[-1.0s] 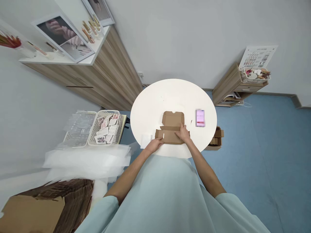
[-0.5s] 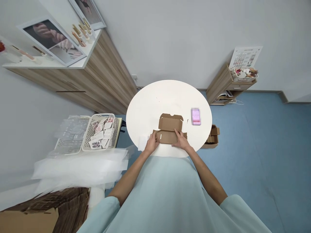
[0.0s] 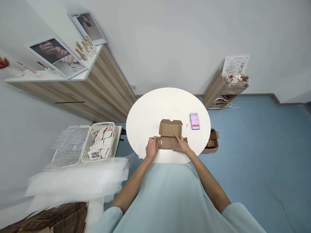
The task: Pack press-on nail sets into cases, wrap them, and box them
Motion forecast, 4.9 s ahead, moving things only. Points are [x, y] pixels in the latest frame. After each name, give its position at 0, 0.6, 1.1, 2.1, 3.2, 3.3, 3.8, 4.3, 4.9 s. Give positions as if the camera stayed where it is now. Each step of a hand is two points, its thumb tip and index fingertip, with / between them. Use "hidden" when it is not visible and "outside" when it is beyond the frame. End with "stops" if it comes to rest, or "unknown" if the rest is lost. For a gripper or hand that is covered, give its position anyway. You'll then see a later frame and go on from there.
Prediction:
white foam-wrapped nail case: [142, 151] [142, 151] [142, 151] [142, 151] [145, 150] [145, 150] [150, 148] [168, 145] [168, 142]
left hand: [156, 144]/[157, 137] [162, 144]/[161, 142] [160, 145]/[160, 145] [159, 146]/[161, 145] [146, 153]/[140, 153] [147, 153]/[141, 154] [147, 150]/[146, 146] [165, 142]/[165, 134] [167, 145]/[168, 143]
right hand: [173, 150]/[174, 134] [173, 151]/[175, 134] [175, 145]/[178, 135] [178, 143]/[178, 144] [181, 146]/[182, 150] [181, 146]/[182, 151] [180, 144]/[180, 147] [173, 143]/[174, 138] [174, 145]/[173, 142]

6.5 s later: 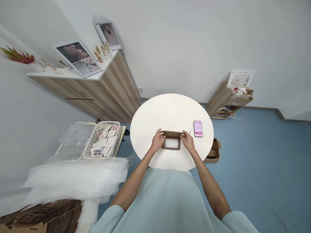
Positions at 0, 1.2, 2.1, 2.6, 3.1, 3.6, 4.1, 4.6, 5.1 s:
brown cardboard mailer box: [171, 139] [172, 147] [172, 145] [172, 151] [172, 150] [172, 150] [174, 153] [177, 159] [199, 180]
left hand: [164, 136]/[161, 128] [163, 156]/[166, 150] [164, 153]/[163, 147] [163, 150]/[163, 150] [163, 151]/[163, 147] [163, 150]/[163, 148] [163, 155]/[161, 154] [168, 165]/[165, 163] [188, 185]/[183, 180]
right hand: [181, 136]/[182, 131] [181, 157]/[178, 152] [180, 153]/[179, 148] [183, 151]/[181, 150] [182, 151]/[181, 146] [182, 149]/[181, 147] [182, 154]/[182, 152] [185, 163]/[184, 162] [207, 185]/[205, 180]

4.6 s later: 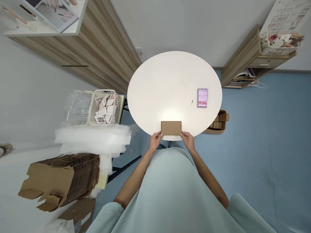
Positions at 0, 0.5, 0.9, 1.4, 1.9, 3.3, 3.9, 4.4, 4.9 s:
brown cardboard mailer box: [171, 128] [189, 145] [212, 152] [249, 134] [245, 121] [215, 118] hidden hidden hidden
left hand: [164, 133]/[162, 131] [181, 152]/[178, 147] [203, 158]/[198, 152] [242, 136]/[233, 135] [242, 125]/[233, 123] [218, 114]/[216, 114] [234, 115]/[230, 115] [263, 118]/[255, 119] [260, 125]/[253, 126]
right hand: [181, 132]/[181, 131] [200, 154]/[200, 149] [226, 162]/[224, 159] [265, 142]/[260, 142] [254, 124]/[255, 126] [215, 115]/[217, 115] [229, 117]/[230, 116] [263, 118]/[257, 119] [275, 124]/[270, 125]

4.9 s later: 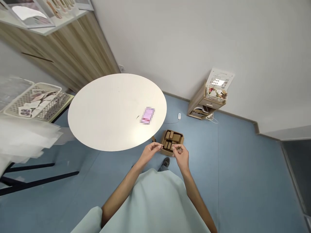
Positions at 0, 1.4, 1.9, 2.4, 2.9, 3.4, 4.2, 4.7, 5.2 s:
card of dark press-on nails: hidden hidden hidden hidden hidden outside [27, 107] [18, 103] [16, 105]
left hand: [161, 145]/[162, 147] outside outside [32, 104]/[39, 100] [27, 96]/[36, 99] outside/[0, 95] [11, 111]/[21, 117] [1, 107]/[30, 108] [4, 106]/[21, 107]
right hand: [173, 147]/[174, 148] outside outside outside outside outside [31, 103]/[38, 108] [17, 99]/[29, 102] [19, 100]/[23, 104]

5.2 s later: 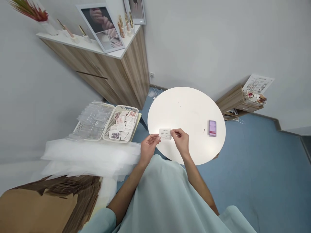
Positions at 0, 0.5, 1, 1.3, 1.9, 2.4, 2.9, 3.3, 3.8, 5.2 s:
card of dark press-on nails: [165, 134] [164, 136] [165, 135] [166, 137] [170, 139] [166, 141] [168, 141] [171, 140] [168, 142] [157, 142]
left hand: [162, 137]/[159, 134] [159, 139]/[160, 134] [166, 142]/[163, 134] [168, 145]/[162, 134] [166, 143]/[164, 141] [162, 136]/[163, 137] [164, 137]/[166, 136] [167, 143]/[165, 141] [167, 137]/[164, 139] [131, 139]/[132, 137]
right hand: [171, 131]/[170, 133] [170, 131]/[169, 134] [169, 135]/[168, 136] [170, 138]/[170, 140] [176, 137]/[176, 140] [173, 147]/[171, 147] [174, 148]/[172, 148] [177, 139]/[177, 134] [172, 140]/[168, 144] [149, 137]/[152, 134]

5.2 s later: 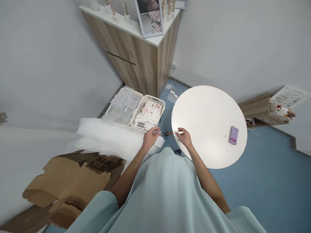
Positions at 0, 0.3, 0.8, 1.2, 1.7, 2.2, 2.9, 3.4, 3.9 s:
clear hinged plastic case: hidden hidden [110, 118] [113, 116] [175, 130] [203, 143] [200, 150] [198, 147] [195, 140]
left hand: [160, 132]/[160, 129] [132, 121]/[130, 117] [115, 119]/[106, 113] [122, 119]/[109, 111] [174, 135]/[168, 119] [205, 148]/[198, 130] [205, 155]/[198, 144] [199, 153]/[193, 138] [195, 149]/[190, 132]
right hand: [176, 132]/[177, 129] [161, 126]/[163, 122] [153, 126]/[155, 123] [157, 126]/[159, 123] [180, 135]/[181, 126] [204, 150]/[202, 139] [201, 157]/[198, 147] [206, 145]/[198, 143] [201, 137]/[198, 139]

